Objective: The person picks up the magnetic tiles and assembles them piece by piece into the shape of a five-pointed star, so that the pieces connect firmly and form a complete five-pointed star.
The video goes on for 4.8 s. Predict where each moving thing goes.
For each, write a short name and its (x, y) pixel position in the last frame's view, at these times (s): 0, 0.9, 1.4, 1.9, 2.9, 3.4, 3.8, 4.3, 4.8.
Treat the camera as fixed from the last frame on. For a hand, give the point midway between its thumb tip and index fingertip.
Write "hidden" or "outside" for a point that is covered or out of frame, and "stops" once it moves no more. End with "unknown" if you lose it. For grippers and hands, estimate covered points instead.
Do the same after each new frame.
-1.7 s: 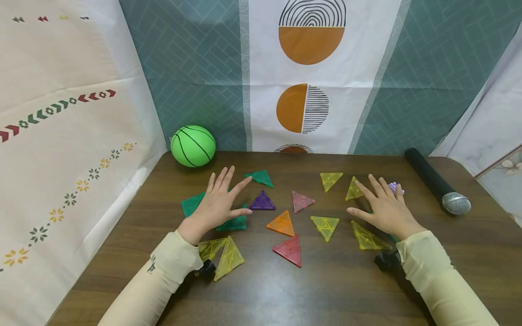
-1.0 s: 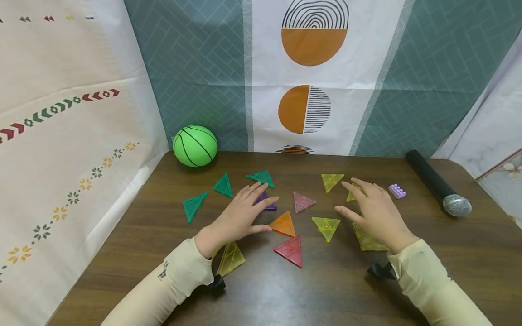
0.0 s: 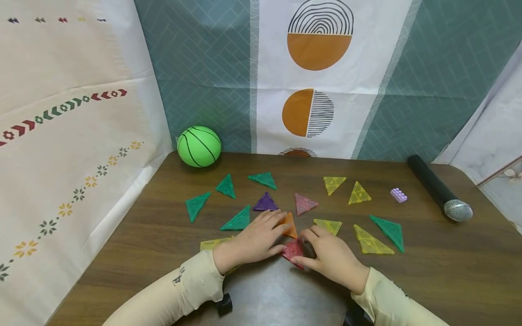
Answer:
red triangle tile: (294, 252) (300, 250) (304, 244) stops
small yellow triangle tile: (328, 228) (328, 228) (328, 228) (328, 228) (327, 229) (327, 229) (324, 231) (318, 234) (318, 234)
left hand: (287, 236) (285, 242) (284, 246) (288, 252) (291, 246) (292, 247) (292, 247) (292, 247) (288, 228)
right hand: (294, 250) (301, 251) (305, 246) (304, 245) (323, 233) (324, 235) (320, 237) (313, 242) (313, 244)

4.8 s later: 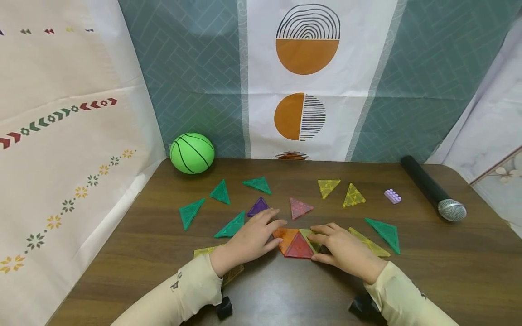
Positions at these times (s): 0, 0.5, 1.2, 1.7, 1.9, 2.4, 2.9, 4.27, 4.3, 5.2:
purple triangle tile: (260, 208) (263, 209) (268, 210) (275, 214) (279, 216) (283, 219) stops
left hand: (282, 233) (269, 217) (277, 223) (285, 230) (287, 231) (291, 234) (292, 244) stops
right hand: (308, 248) (308, 248) (308, 248) (308, 248) (308, 248) (308, 248) (309, 248) (292, 213) (292, 213) (302, 217)

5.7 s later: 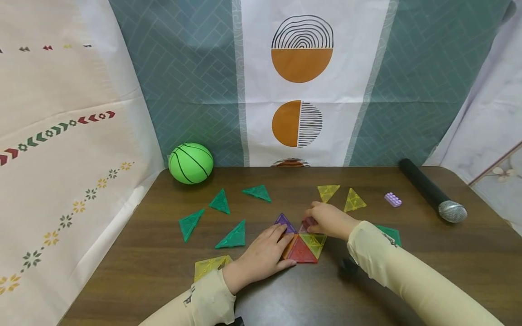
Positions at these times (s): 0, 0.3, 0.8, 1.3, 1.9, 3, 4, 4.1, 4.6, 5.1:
orange triangle tile: (285, 244) (285, 244) (285, 244) (284, 241) (281, 238) stops
red triangle tile: (301, 252) (301, 252) (300, 252) (298, 249) (294, 244) hidden (295, 242) stops
left hand: (293, 249) (292, 248) (292, 248) (290, 245) (287, 242) (328, 230) (363, 250) (364, 251) (361, 252) (358, 251)
right hand: (303, 228) (302, 233) (305, 248) (304, 246) (301, 242) (341, 216) (377, 235) stops

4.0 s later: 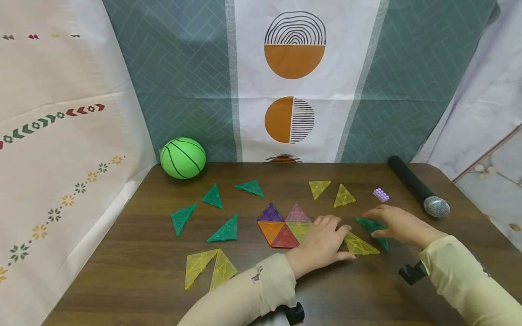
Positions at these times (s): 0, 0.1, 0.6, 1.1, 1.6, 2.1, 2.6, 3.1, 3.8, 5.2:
large yellow triangle tile: (357, 245) (357, 245) (357, 244) (353, 244) (347, 242) (341, 241) stops
large green triangle tile: (375, 230) (375, 230) (375, 230) (375, 231) (371, 233) (365, 235) (355, 241) stops
left hand: (351, 243) (352, 244) (349, 246) (347, 244) (342, 241) (335, 240) (332, 242) (332, 237) (318, 198) (318, 193)
right hand: (365, 229) (367, 230) (367, 232) (365, 231) (361, 233) (354, 235) (346, 239) (347, 235) (348, 207) (337, 200)

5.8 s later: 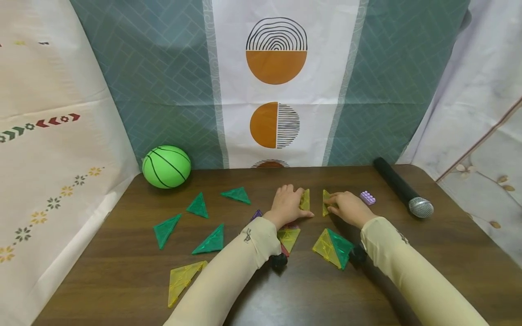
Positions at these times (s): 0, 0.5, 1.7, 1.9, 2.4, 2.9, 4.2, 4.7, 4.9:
small yellow triangle tile: (303, 200) (307, 207) (313, 212) stops
small yellow triangle tile: (329, 202) (327, 207) (325, 214) stops
left hand: (307, 204) (310, 211) (312, 208) (305, 203) (269, 193) (229, 200) (205, 209) (210, 209) (212, 209)
right hand: (324, 206) (323, 210) (319, 207) (316, 199) (298, 190) (276, 189) (239, 195) (236, 199) (236, 199)

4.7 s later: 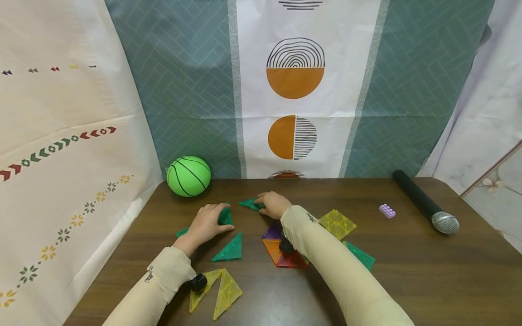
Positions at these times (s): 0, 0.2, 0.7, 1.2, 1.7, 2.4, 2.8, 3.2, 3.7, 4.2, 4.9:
small green triangle tile: (224, 217) (226, 217) (234, 218) (240, 218) (242, 218) stops
small green triangle tile: (254, 205) (254, 205) (257, 207) (257, 210) (257, 214) stops
left hand: (229, 217) (231, 216) (238, 216) (244, 217) (246, 219) (247, 216) (240, 216) (227, 221) (202, 234) (189, 244) (186, 244)
right hand: (254, 208) (254, 208) (255, 212) (256, 215) (257, 220) (256, 221) (252, 216) (245, 226) (232, 240) (227, 249) (229, 253)

